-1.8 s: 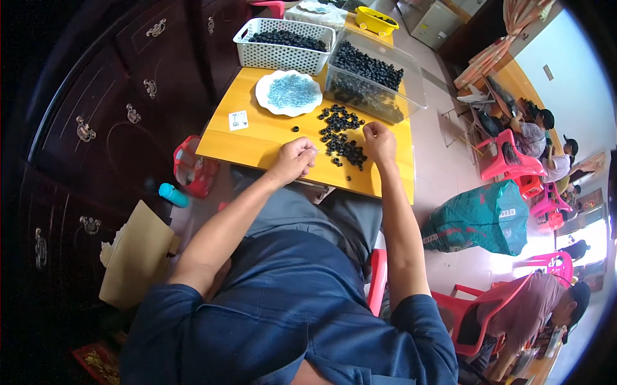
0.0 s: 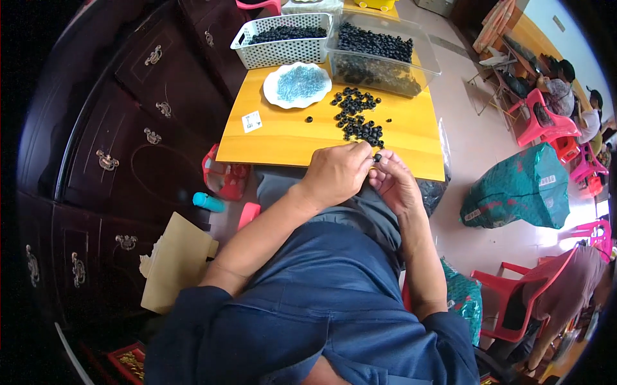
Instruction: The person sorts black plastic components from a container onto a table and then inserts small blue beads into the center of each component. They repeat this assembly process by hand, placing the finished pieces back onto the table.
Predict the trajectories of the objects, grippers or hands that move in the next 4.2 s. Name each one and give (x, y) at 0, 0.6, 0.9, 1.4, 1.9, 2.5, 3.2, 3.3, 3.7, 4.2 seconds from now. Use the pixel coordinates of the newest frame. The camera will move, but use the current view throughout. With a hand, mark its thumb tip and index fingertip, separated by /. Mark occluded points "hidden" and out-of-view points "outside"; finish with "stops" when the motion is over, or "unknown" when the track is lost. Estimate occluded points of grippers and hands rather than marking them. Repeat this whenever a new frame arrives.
round black plastic component: (377, 158) (379, 161) (409, 149) (405, 148) (376, 158) (375, 158) (374, 156) (373, 156) (370, 162) (366, 171)
left hand: (371, 159)/(366, 159) (371, 159)/(365, 156) (366, 157)/(370, 150) (368, 163)/(367, 161) (370, 154)/(372, 150) (368, 158)/(370, 153) (364, 157)/(367, 151) (364, 158)/(368, 152) (361, 166)/(365, 158) (363, 178)/(371, 170)
right hand: (386, 159)/(382, 155) (387, 160)/(381, 151) (415, 151)/(407, 143) (412, 151)/(405, 144) (384, 159)/(375, 154) (382, 160)/(377, 155) (383, 159)/(377, 153) (383, 159)/(376, 153) (379, 163)/(374, 157) (370, 170)/(376, 166)

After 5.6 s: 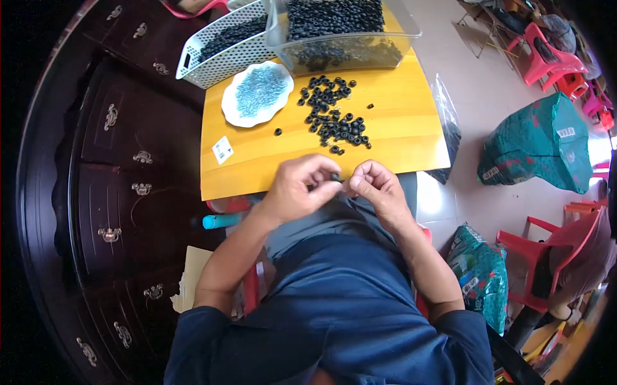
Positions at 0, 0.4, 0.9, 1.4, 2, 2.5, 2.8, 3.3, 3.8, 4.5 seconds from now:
round black plastic component: (335, 177) (225, 74) hidden hidden hidden hidden hidden hidden hidden hidden
round black plastic component: (368, 145) (368, 145) (370, 140) (392, 136) (408, 129) (387, 130) (385, 131) (382, 132) (382, 134) (377, 137)
left hand: (333, 183)/(333, 172) (228, 79)/(229, 70) (240, 41)/(244, 34) (326, 150)/(329, 142) (327, 157)/(331, 146) (328, 155)/(332, 146) (329, 151)/(328, 146) (328, 144)/(328, 139) (331, 134)/(336, 129) (322, 144)/(323, 139)
right hand: (354, 178)/(355, 179) (376, 158)/(381, 150) (372, 150)/(373, 138) (393, 144)/(393, 136) (419, 131)/(404, 130) (400, 133)/(390, 133) (394, 134)/(387, 133) (388, 134)/(385, 134) (387, 137)/(384, 136) (387, 137)/(378, 136)

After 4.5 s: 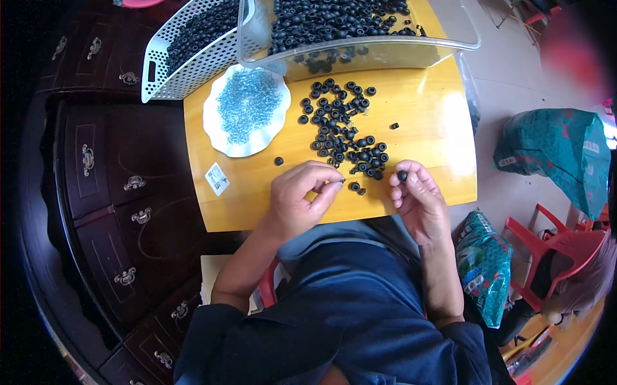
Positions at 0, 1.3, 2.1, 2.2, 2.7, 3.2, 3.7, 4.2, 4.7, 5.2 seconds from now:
round black plastic component: (402, 175) (385, 184) (383, 191) (383, 191) (389, 194) (410, 175) (406, 179) (406, 181) (380, 195) (381, 197)
tiny bluish metal spring: (342, 180) (377, 185) hidden hidden hidden hidden hidden hidden hidden hidden
left hand: (334, 181)/(335, 179) (369, 187)/(372, 180) (374, 194)/(378, 183) (375, 196)/(379, 183) (377, 203)/(388, 187) (398, 206)/(402, 194) (389, 209)/(395, 203) (388, 214)/(391, 208) (375, 198)/(373, 188) (375, 204)/(373, 194)
right hand: (412, 173)/(401, 166) (394, 184)/(382, 177) (386, 192)/(371, 184) (386, 192)/(371, 185) (396, 188)/(375, 187) (422, 176)/(400, 172) (419, 178)/(396, 175) (419, 182)/(394, 178) (388, 195)/(367, 187) (389, 196)/(377, 186)

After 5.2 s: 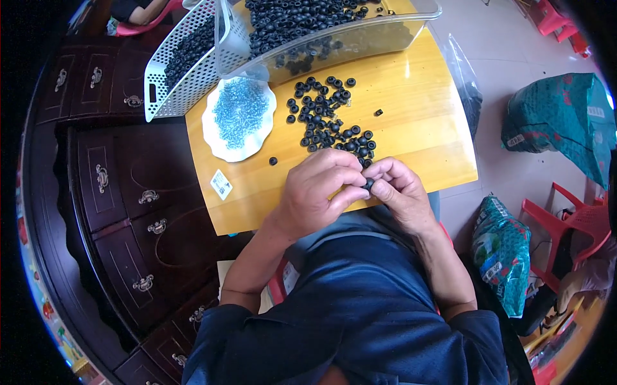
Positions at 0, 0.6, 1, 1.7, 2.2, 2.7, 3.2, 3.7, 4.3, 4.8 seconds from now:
round black plastic component: (369, 184) (367, 184) (366, 181) (367, 209) (366, 205) (364, 205) (365, 199) (366, 193) hidden hidden
left hand: (364, 191)/(359, 181) (362, 194)/(357, 185) (357, 188)/(355, 182) (361, 222)/(374, 200) (369, 218)/(367, 202) (366, 210)/(367, 201) (368, 208)/(370, 194) (363, 204)/(368, 185) (221, 106)/(223, 97) (291, 175)/(288, 165)
right hand: (376, 182)/(366, 174) (374, 185)/(364, 175) (372, 181)/(364, 173) (374, 210)/(364, 202) (368, 206)/(364, 202) (372, 204)/(369, 202) (373, 199)/(378, 195) (378, 189)/(377, 188) (375, 182)/(375, 183) (382, 186)/(383, 187)

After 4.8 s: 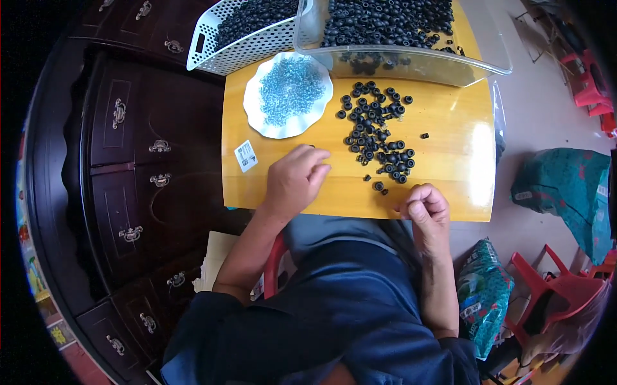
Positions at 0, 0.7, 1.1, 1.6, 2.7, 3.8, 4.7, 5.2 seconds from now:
round black plastic component: (311, 147) (387, 199) (417, 199) (424, 193) (424, 185) (420, 194) stops
small black plastic plunger: (424, 136) (424, 136) (424, 136) (424, 136) (424, 136) (424, 136) (424, 136) (419, 154)
left hand: (325, 167)/(325, 157) (380, 200)/(385, 184) (401, 189)/(410, 172) (381, 132)/(384, 125) (398, 147)/(394, 143) (409, 191)/(422, 187) (418, 145)/(424, 134) (421, 139)/(422, 134)
right hand: (412, 203)/(410, 204) (407, 203)/(397, 194) (427, 197)/(412, 190) (432, 193)/(419, 186) (428, 188)/(420, 181) (424, 195)/(409, 185) stops

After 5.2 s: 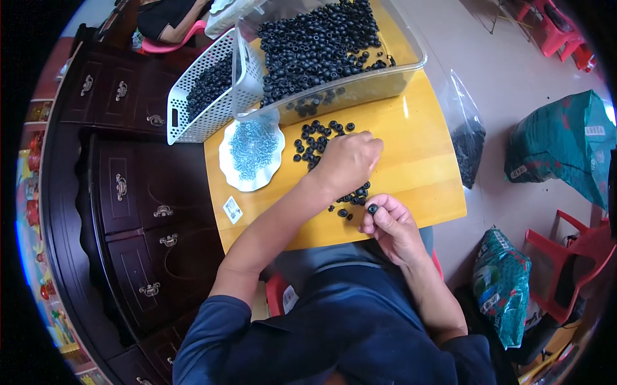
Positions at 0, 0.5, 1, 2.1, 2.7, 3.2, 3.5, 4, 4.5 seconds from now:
round black plastic component: (372, 209) (376, 201) (374, 208) (367, 227) (369, 231) (374, 230) (374, 233) (373, 229) (378, 223)
small black plastic plunger: (370, 174) (364, 196) (369, 208) hidden hidden hidden hidden hidden hidden
left hand: (375, 158)/(375, 153) (357, 197)/(361, 187) (363, 210)/(366, 203) (367, 237)/(366, 223) (372, 241)/(370, 231) (377, 241)/(375, 228) (374, 245)/(379, 229) (376, 238)/(379, 228) (378, 233)/(379, 219)
right hand: (380, 210)/(370, 206) (383, 203)/(374, 198) (381, 207)/(370, 205) (370, 226)/(363, 227) (378, 231)/(366, 228) (383, 228)/(368, 223) (380, 232)/(370, 230) (382, 228)/(373, 226) (388, 221)/(374, 220)

